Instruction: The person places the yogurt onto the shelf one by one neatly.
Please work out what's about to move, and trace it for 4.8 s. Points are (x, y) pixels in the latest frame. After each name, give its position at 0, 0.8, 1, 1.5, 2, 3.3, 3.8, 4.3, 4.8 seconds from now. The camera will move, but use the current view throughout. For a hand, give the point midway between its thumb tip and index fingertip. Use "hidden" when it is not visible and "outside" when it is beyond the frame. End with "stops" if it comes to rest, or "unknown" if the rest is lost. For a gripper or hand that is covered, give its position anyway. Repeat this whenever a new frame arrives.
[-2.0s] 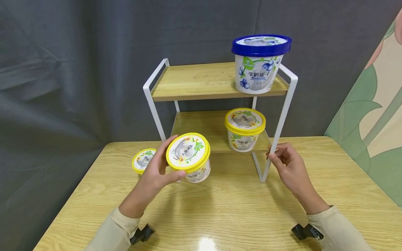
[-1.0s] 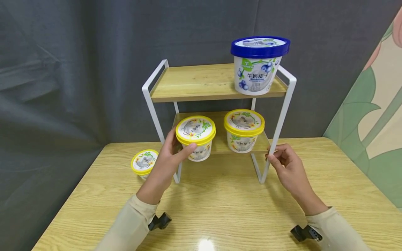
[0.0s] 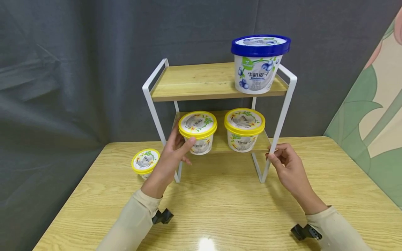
yellow-lidded yogurt cup: (146, 164) (146, 164) (146, 164) (146, 164) (146, 164) (149, 165) (149, 173) (150, 183) (148, 184)
left hand: (191, 128) (197, 131) (198, 132) (193, 142) (168, 149) (156, 157) (155, 167) (156, 177) (147, 177)

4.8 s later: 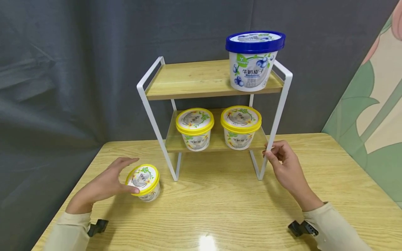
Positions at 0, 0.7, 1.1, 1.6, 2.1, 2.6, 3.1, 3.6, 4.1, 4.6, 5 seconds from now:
yellow-lidded yogurt cup: (144, 183) (151, 186) (166, 191) (186, 190) (194, 188) (195, 187) (196, 188) (194, 183) (185, 161) (177, 111) (170, 72)
left hand: (145, 176) (151, 184) (167, 188) (186, 188) (197, 187) (195, 184) (197, 186) (196, 180) (183, 158) (170, 104) (163, 68)

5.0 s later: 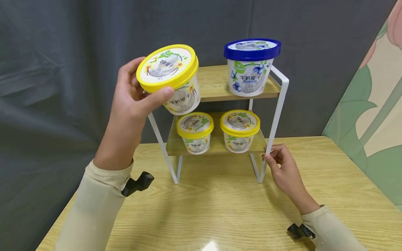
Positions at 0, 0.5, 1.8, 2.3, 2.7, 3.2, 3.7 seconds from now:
yellow-lidded yogurt cup: (171, 78) (180, 75) (188, 72) stops
left hand: (164, 75) (175, 66) (185, 59) (161, 109) (165, 147) (172, 155) (171, 163)

